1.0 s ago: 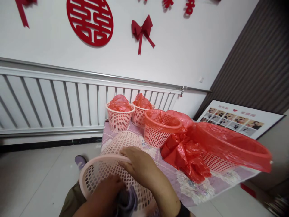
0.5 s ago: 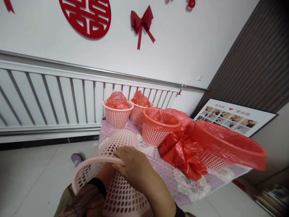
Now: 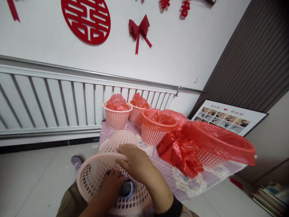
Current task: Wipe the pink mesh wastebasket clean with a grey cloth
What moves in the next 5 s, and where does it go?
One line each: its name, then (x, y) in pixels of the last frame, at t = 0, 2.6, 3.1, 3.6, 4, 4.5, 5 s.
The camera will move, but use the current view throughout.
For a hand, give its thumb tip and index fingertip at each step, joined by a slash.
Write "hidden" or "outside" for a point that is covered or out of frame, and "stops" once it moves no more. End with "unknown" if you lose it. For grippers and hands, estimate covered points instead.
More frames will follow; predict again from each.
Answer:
pink mesh wastebasket: (116, 173) (124, 164) stops
grey cloth: (126, 187) hidden hidden (124, 172) (117, 199) (123, 176) (127, 160)
right hand: (116, 161)/(117, 153) (139, 153)/(131, 147) stops

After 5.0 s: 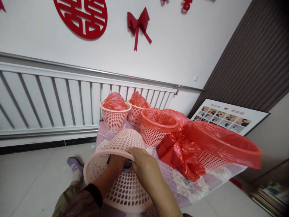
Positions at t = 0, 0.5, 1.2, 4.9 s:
pink mesh wastebasket: (119, 171) (118, 173) (113, 173) (116, 174)
grey cloth: (125, 163) (120, 193) (128, 194) (120, 210)
left hand: (125, 160)/(126, 157) (114, 190)/(119, 189) (120, 193)/(127, 186) outside/(121, 215)
right hand: (136, 159)/(127, 153) (135, 158)/(126, 147) (143, 167)/(134, 154) (139, 166)/(128, 154)

